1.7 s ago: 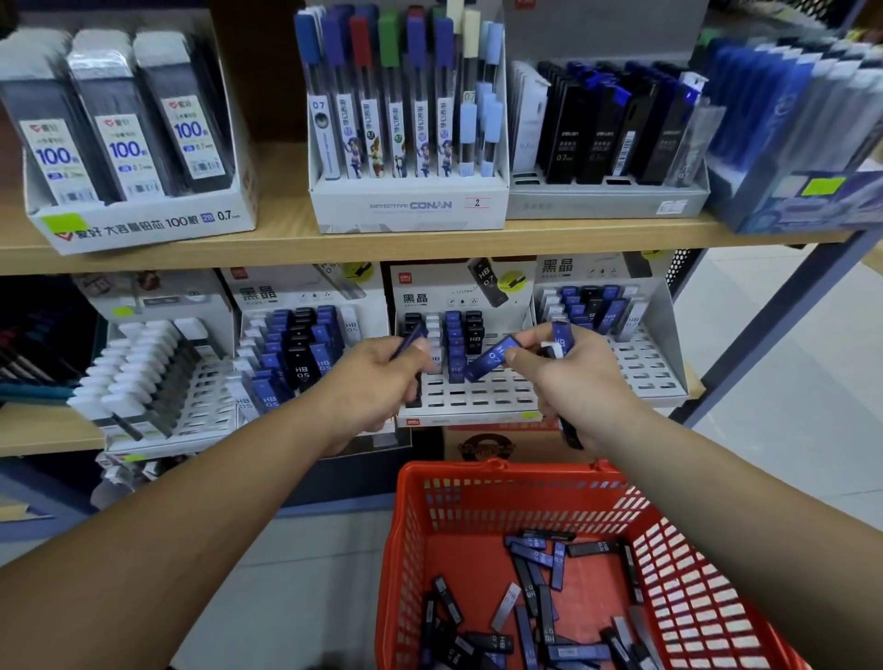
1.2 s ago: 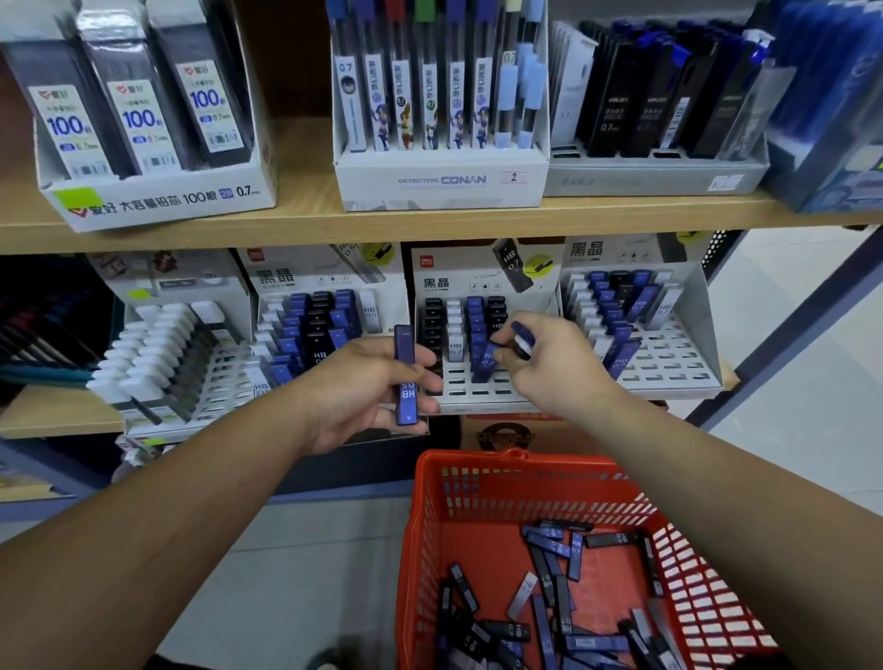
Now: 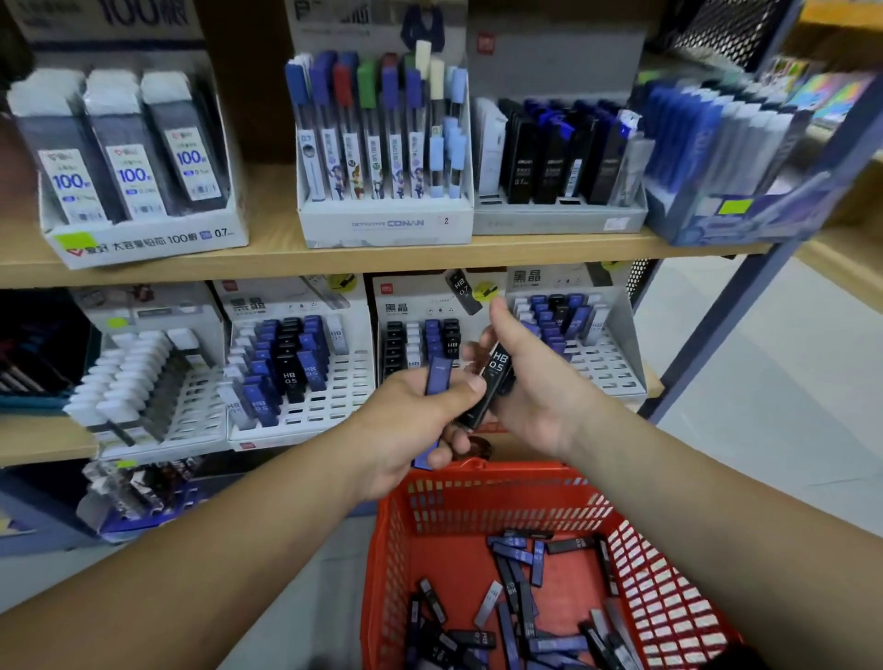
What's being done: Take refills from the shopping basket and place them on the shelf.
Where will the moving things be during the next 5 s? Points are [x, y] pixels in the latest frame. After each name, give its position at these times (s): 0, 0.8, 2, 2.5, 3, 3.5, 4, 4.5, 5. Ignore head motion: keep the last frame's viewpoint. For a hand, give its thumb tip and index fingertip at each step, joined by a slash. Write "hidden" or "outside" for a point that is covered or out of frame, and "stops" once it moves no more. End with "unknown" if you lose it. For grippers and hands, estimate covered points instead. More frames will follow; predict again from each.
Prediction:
blue lead refill case: hidden [529, 379] [452, 371] [443, 377] [434, 384] hidden hidden hidden hidden
blue lead refill case: [433, 405] [402, 367] [379, 354] [350, 374] [328, 398] [286, 405] [218, 411] [101, 434] [123, 421]
black lead refill case: [487, 384] [428, 365] [396, 351] [363, 379] [346, 392] [314, 378] [241, 394] [121, 406] [145, 398]
clear refill case with white cap: hidden [444, 339] [408, 322] [391, 374] [374, 378] [347, 387] [273, 409] [155, 371] [162, 384]
left hand: [479, 384]/[481, 393] [444, 371]/[434, 388] [426, 363]/[426, 365] [392, 369]/[391, 373] [369, 381]/[372, 379] [342, 389]/[348, 393] [257, 406]/[275, 427] [132, 411]/[144, 425] [147, 400]/[170, 421]
right hand: [492, 296]/[484, 346] [513, 329]/[504, 361] [471, 378]/[466, 390] [442, 385]/[452, 378] [439, 397]/[445, 388] [385, 387]/[380, 338] [273, 398]/[303, 376] [179, 346]/[185, 340] [191, 359]/[181, 354]

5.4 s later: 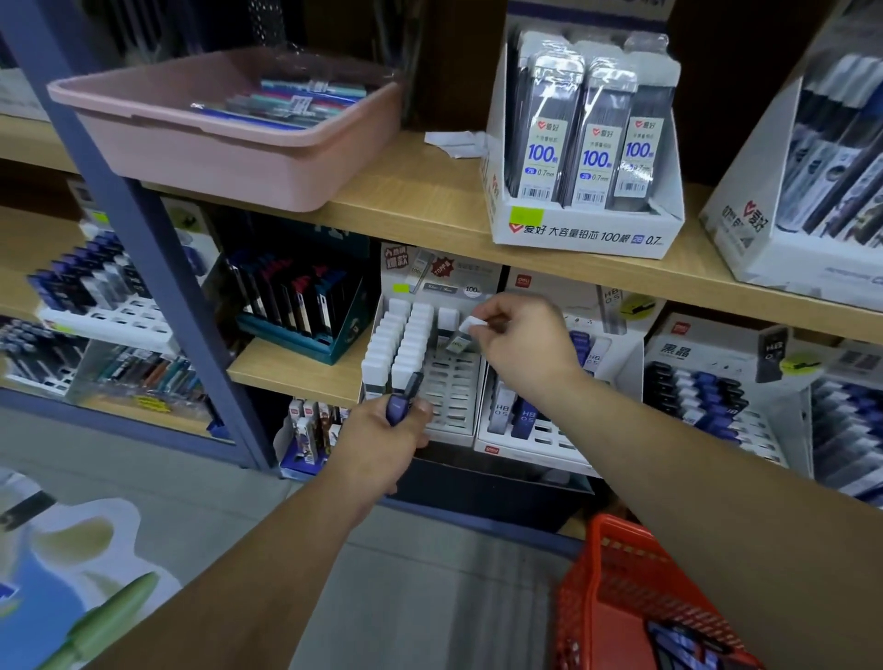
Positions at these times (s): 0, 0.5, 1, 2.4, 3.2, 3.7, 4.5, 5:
blue lead refill case: [397, 407] [385, 427] [393, 429] [522, 391] [611, 395] [582, 398] [571, 394] [571, 394]
black lead refill case: [413, 387] [409, 396] [437, 386] [553, 406] stops
left hand: [425, 397]/[431, 410] [425, 412]/[422, 407] [441, 399]/[436, 387] [516, 415]/[524, 392] [542, 393]/[560, 378] [541, 422]/[558, 418] [610, 544]/[611, 517] outside
right hand: [471, 324]/[469, 322] [464, 330]/[456, 322] [470, 340]/[451, 320] [567, 411]/[557, 377] [618, 401]/[623, 399] [596, 402]/[596, 409] [670, 512]/[689, 533] outside

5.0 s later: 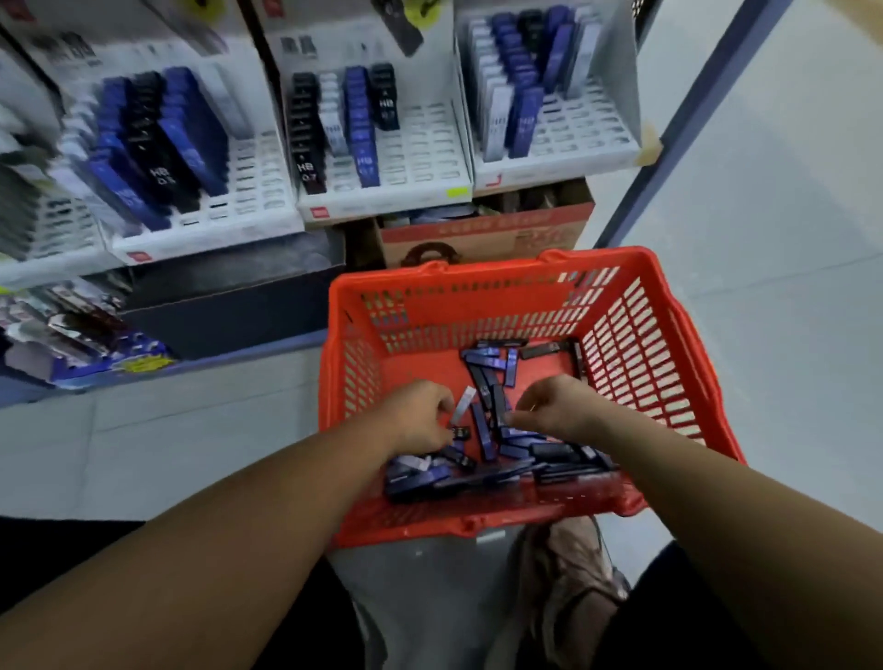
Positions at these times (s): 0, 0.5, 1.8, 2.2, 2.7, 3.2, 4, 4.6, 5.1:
bunch of dark refill cases: [586, 445] [568, 415] [557, 384] [563, 383] [562, 388] [551, 389] [538, 371] [543, 378] [481, 309]
black lead refill case: hidden hidden hidden [435, 389] [443, 386] [435, 386] [464, 369] [462, 314] [342, 44]
left hand: [448, 438]/[446, 415] [429, 496]/[440, 403] [473, 458]/[423, 385] [453, 429]/[421, 401] [434, 410]/[425, 400] [422, 403]/[417, 400] [457, 391]/[462, 388] [463, 325]/[469, 342] [360, 87]/[374, 129]
right hand: [501, 421]/[522, 424] [545, 435]/[571, 400] [546, 412]/[564, 387] [544, 394]/[550, 383] [543, 387]/[540, 385] [543, 413]/[545, 416] [529, 390]/[536, 366] [520, 383]/[515, 375] [400, 298]/[408, 306]

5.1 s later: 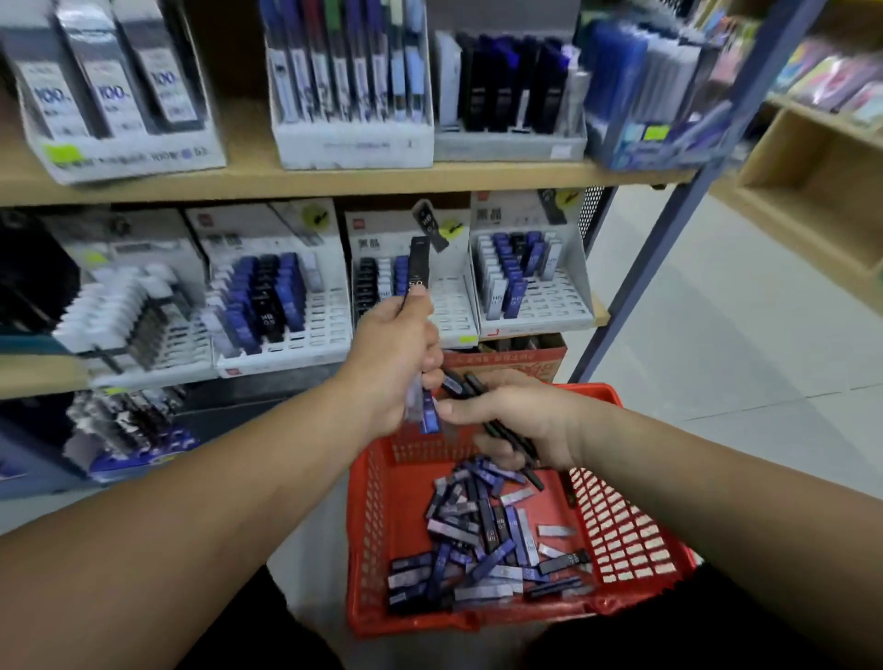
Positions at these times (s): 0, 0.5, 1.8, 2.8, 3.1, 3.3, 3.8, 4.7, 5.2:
bunch of dark refill cases: [493, 423] [441, 367] [466, 326] [460, 326] [402, 331] [372, 323] [337, 322] [338, 328] [362, 337]
black lead refill case: [417, 271] [347, 230] [396, 276] [399, 305] [319, 290] [263, 291] [251, 316] hidden hidden
blue lead refill case: [429, 410] [394, 344] [458, 297] [449, 296] [390, 296] [360, 288] [320, 290] [317, 292] [337, 309]
left hand: [423, 290]/[429, 312] [354, 235]/[371, 257] [391, 293]/[401, 297] [379, 300]/[371, 286] [299, 271]/[292, 257] [249, 271]/[244, 260] [248, 303]/[249, 295] [305, 278]/[309, 302] [338, 278]/[340, 280]
right hand: [438, 413]/[440, 418] [390, 350]/[393, 368] [422, 340]/[438, 328] [424, 320]/[435, 325] [364, 335]/[370, 340] [332, 323]/[344, 324] [295, 322]/[303, 326] [301, 329]/[303, 341] [321, 339]/[325, 342]

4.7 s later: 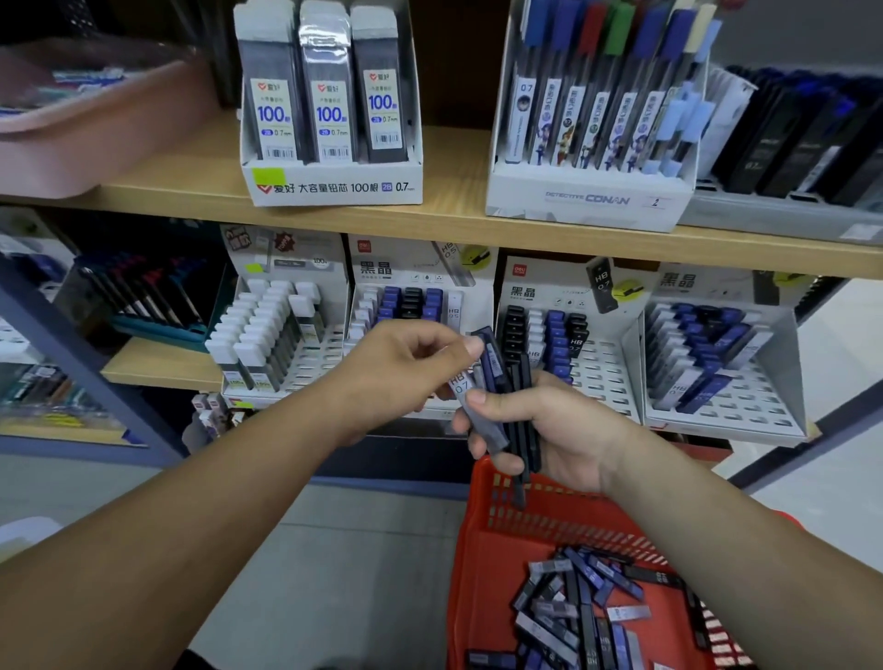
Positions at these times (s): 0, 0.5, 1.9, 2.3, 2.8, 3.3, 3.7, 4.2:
bunch of dark refill cases: [506, 412] [526, 423] [618, 414] [600, 407] [570, 402] [528, 397] [502, 410] [514, 412]
blue lead refill case: [488, 362] [502, 382] [552, 396] [549, 427] [516, 404] [433, 364] [408, 338] [424, 356]
left hand: [477, 342]/[473, 369] [510, 346]/[507, 346] [548, 419]/[527, 395] [554, 429]/[535, 390] [517, 401]/[506, 393] [428, 351]/[442, 316] [396, 318]/[401, 300] [415, 345]/[420, 335]
right hand: [464, 405]/[460, 418] [480, 418]/[479, 417] [567, 387]/[561, 382] [547, 390]/[541, 387] [533, 380]/[525, 382] [495, 367]/[486, 376] [462, 368]/[457, 388] [479, 402]/[475, 402]

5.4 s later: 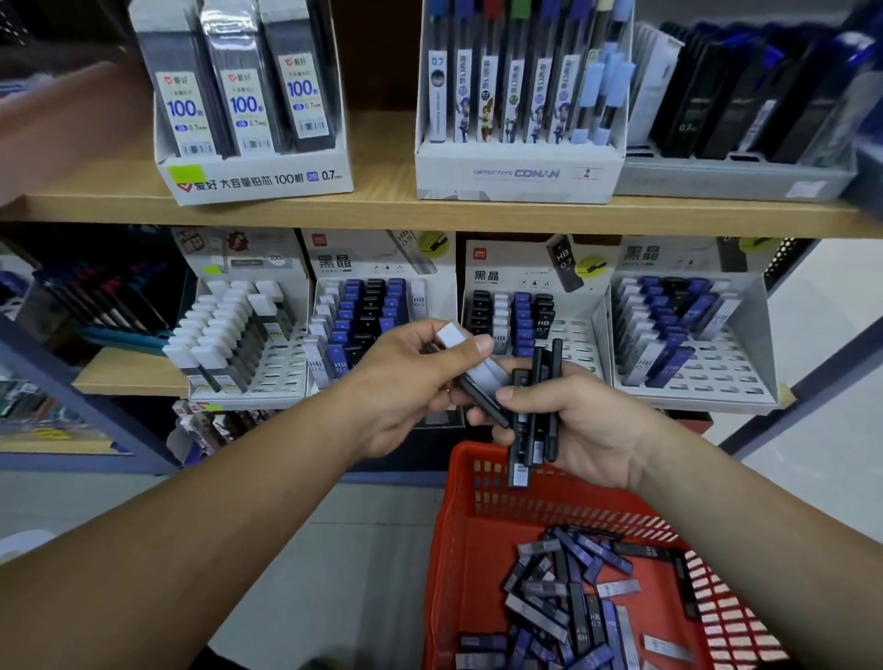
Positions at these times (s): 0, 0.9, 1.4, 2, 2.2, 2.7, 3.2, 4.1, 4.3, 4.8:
bunch of dark refill cases: [534, 412] [575, 471] [635, 422] [693, 407] [669, 412] [625, 392] [592, 399] [560, 423] [527, 417] [451, 427]
bunch of white and black refill cases: [473, 370] [513, 398] [513, 422] [545, 440] [514, 428] [475, 409] [435, 407] [438, 417] [407, 395] [312, 406]
left hand: [487, 345]/[482, 349] [520, 329]/[508, 377] [557, 390]/[548, 377] [605, 389]/[596, 404] [582, 397]/[565, 402] [543, 382]/[527, 377] [491, 370]/[481, 369] [506, 401]/[484, 389] [457, 341]/[446, 368] [357, 361]/[353, 378]
right hand: [494, 402]/[464, 380] [517, 426]/[506, 432] [604, 373]/[590, 369] [658, 327]/[618, 351] [683, 301]/[600, 366] [570, 399]/[575, 373] [566, 375]/[567, 388] [525, 409]/[504, 402] [494, 415]/[474, 398] [434, 442]/[415, 435]

